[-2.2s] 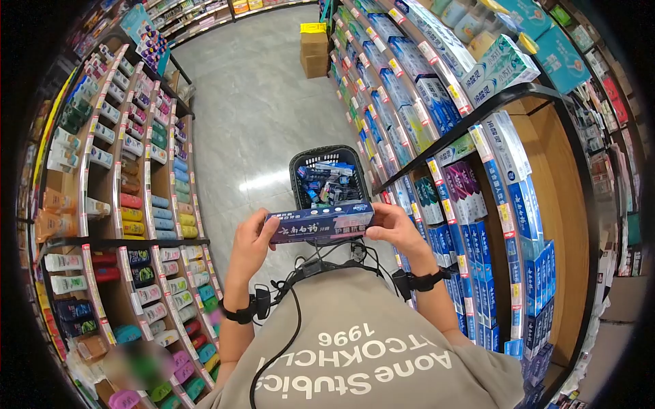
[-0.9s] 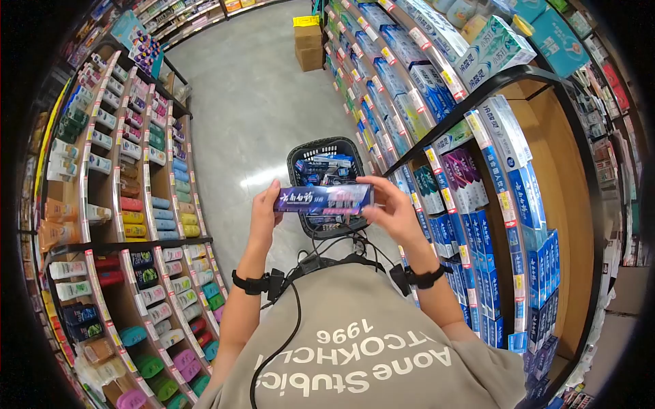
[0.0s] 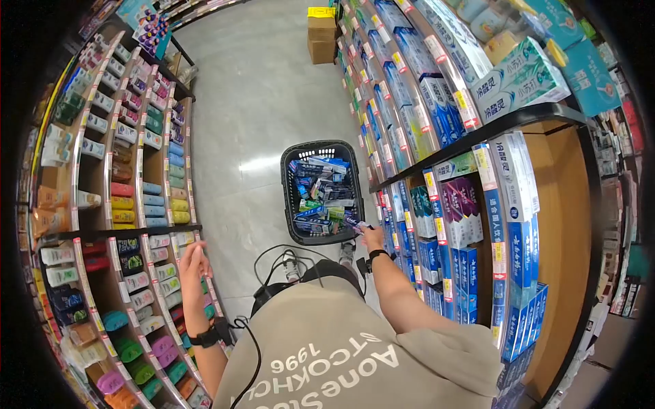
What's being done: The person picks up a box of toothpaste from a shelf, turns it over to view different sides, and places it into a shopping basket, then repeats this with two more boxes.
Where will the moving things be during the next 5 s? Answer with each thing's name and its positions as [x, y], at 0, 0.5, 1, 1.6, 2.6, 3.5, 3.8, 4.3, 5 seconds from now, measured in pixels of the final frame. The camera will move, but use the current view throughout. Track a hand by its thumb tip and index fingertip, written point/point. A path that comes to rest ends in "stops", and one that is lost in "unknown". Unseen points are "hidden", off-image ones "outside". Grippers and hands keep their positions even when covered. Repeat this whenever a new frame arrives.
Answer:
purple toothpaste box: [352, 222] [337, 225] hidden hidden hidden hidden hidden hidden hidden
purple toothpaste box: hidden hidden hidden outside outside [510, 395] [510, 400] [518, 391] [518, 379]
purple toothpaste box: hidden hidden hidden outside [511, 405] [520, 389] [521, 391] [531, 365] [531, 343]
left hand: [199, 248]/[207, 244] [197, 241]/[203, 237] [169, 220]/[177, 218] [276, 230]/[283, 231] [328, 365]/[333, 361] [319, 367]/[321, 362] [306, 360]/[310, 358] [310, 369]/[314, 365] [293, 363]/[298, 359]
right hand: [361, 227]/[370, 228] [328, 238]/[328, 239] [354, 233]/[353, 234] [413, 336]/[415, 326] [498, 407]/[515, 404] [502, 403]/[523, 393] [507, 405]/[525, 398] [515, 389]/[531, 381] [515, 378]/[531, 371]

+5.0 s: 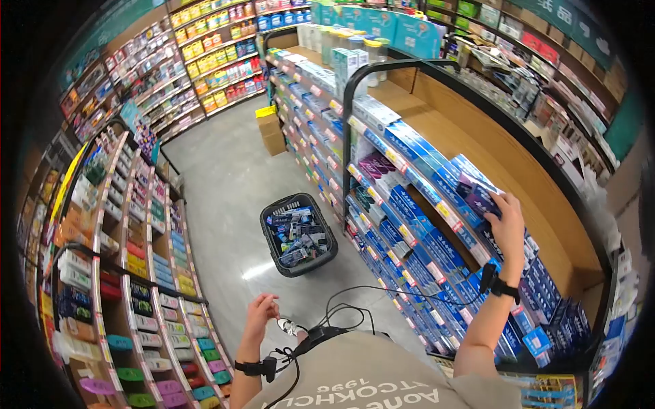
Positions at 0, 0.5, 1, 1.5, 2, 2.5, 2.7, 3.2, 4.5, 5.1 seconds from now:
purple toothpaste box: [483, 202] [366, 249] [259, 264] [208, 230] [207, 232] [221, 223] [236, 216] [258, 205] [273, 215] [281, 217]
left hand: [266, 296]/[272, 297] [269, 292]/[262, 267] [249, 276]/[247, 260] [188, 240]/[190, 228] [186, 239]/[191, 231] [199, 231]/[203, 222] [212, 224]/[216, 214] [235, 219]/[235, 204] [251, 239]/[245, 223] [257, 234]/[254, 218]
right hand: [491, 215]/[495, 193] [371, 260]/[368, 237] [273, 274]/[264, 254] [263, 228]/[260, 216] [249, 238]/[245, 231] [263, 228]/[260, 222] [279, 223]/[275, 217] [302, 209]/[296, 203] [313, 213]/[303, 208] [323, 225]/[314, 215]

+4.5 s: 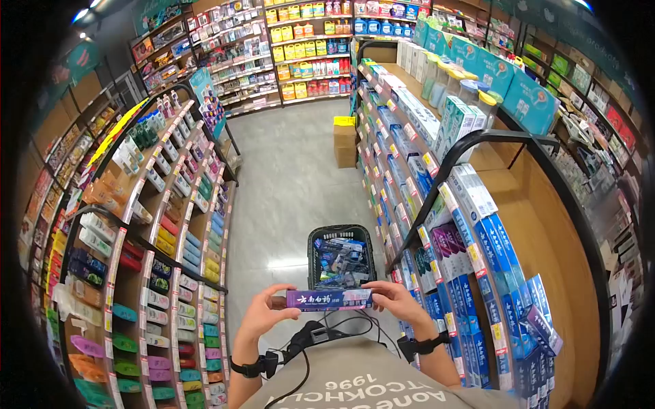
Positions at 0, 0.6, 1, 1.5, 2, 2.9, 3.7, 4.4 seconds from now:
purple toothpaste box: [329, 299] [336, 302] [346, 303] [330, 293] [335, 288] [319, 224] [358, 232] [368, 282]
left hand: [297, 313]/[294, 289] [304, 309]/[305, 285] [317, 312]/[318, 288] [301, 307]/[298, 285] [306, 299]/[303, 277] [292, 235]/[294, 222] [328, 232]/[336, 214] [335, 287]/[337, 265]
right hand: [373, 301]/[363, 290] [378, 315]/[371, 299] [385, 311]/[379, 297] [372, 294]/[364, 280] [376, 293]/[369, 280] [342, 235]/[346, 216] [377, 254]/[393, 236] [395, 302]/[405, 275]

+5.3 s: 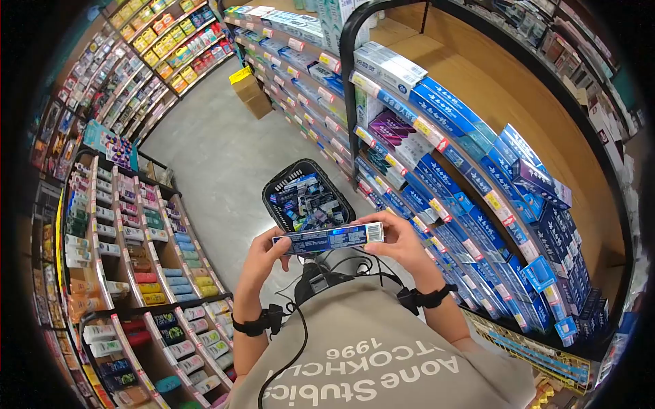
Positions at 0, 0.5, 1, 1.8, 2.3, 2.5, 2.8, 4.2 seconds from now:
purple toothpaste box: [327, 239] [303, 238] [304, 245] [334, 235] [339, 232] [340, 227] [330, 222] [320, 228]
left hand: [290, 238]/[292, 243] [269, 248]/[271, 253] [272, 253]/[275, 257] [300, 245]/[298, 232] [308, 246]/[303, 225] [313, 246]/[306, 223] [314, 247]/[299, 222] [306, 250]/[292, 232]
right hand: [366, 249]/[362, 222] [340, 243]/[333, 218] [338, 247]/[332, 224] [370, 247]/[367, 218] [376, 236]/[371, 215] [377, 233]/[371, 212] [358, 224]/[357, 201] [347, 231]/[342, 205]

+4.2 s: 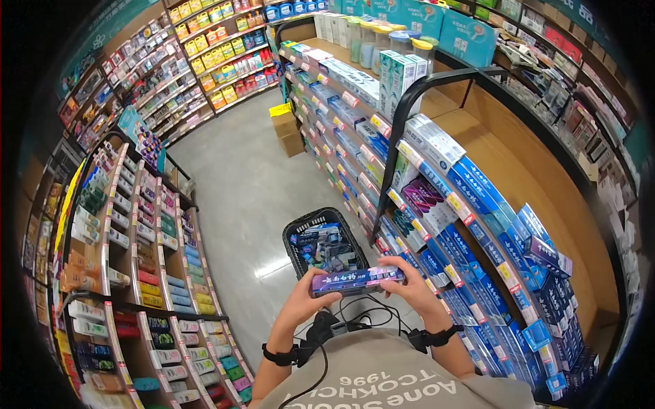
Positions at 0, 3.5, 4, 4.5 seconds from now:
purple toothpaste box: [357, 279] hidden [323, 286] [327, 285]

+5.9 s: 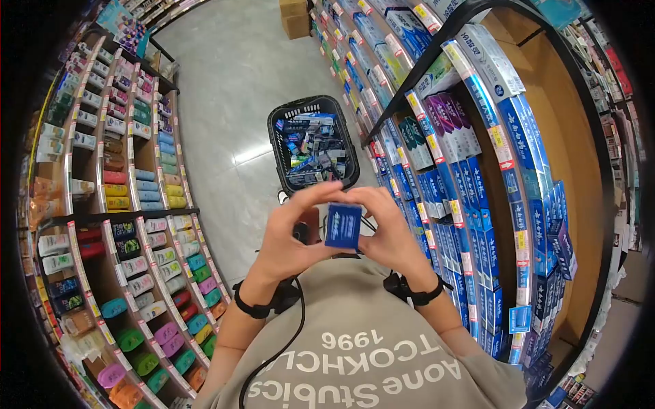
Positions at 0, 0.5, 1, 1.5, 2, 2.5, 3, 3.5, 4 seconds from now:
purple toothpaste box: [343, 226] [384, 217] [356, 216] [355, 226] [355, 230] [362, 227] [354, 217] [352, 195] [347, 174]
left hand: [346, 248]/[332, 181] [327, 241]/[324, 202] [305, 243]/[288, 203] [318, 263]/[306, 216] [302, 255]/[295, 216] [311, 227]/[309, 207] [301, 218]/[300, 198] [296, 217]/[286, 176] [290, 188]/[281, 143]
right hand: [349, 234]/[347, 198] [387, 249]/[395, 194] [410, 236]/[416, 175] [393, 236]/[392, 194] [406, 237]/[400, 199] [411, 224]/[399, 202] [406, 215]/[391, 194] [415, 220]/[402, 169] [402, 211]/[399, 158]

